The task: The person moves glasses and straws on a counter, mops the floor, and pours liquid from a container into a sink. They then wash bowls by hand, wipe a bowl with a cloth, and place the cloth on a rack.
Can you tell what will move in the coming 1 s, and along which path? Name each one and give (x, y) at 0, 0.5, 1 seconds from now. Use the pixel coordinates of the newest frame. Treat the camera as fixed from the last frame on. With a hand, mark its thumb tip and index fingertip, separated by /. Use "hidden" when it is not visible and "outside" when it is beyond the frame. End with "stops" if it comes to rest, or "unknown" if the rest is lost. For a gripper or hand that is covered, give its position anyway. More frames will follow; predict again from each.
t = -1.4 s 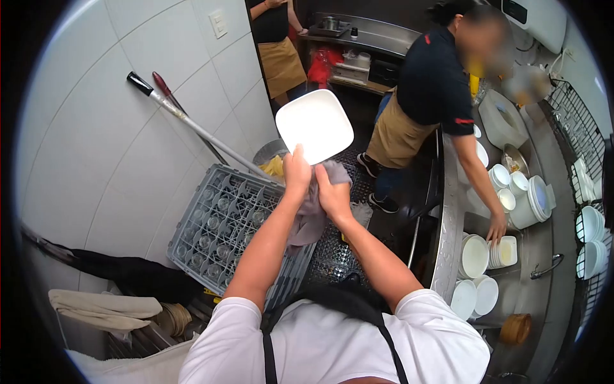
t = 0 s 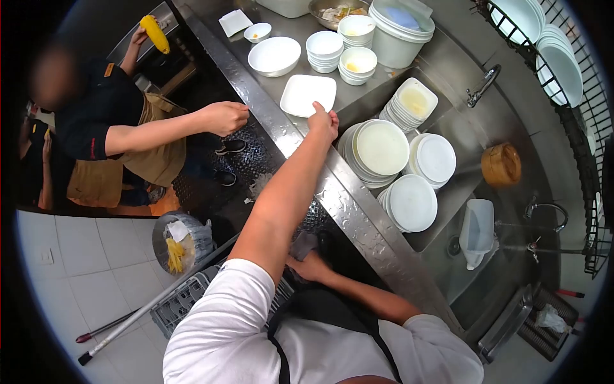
gray cloth: (303, 246) (295, 275) (301, 317)
left hand: (315, 103)/(327, 110) (278, 255)/(280, 251) (326, 320)/(327, 309)
right hand: (283, 256)/(285, 255) (283, 294)/(288, 284) (293, 356)/(297, 339)

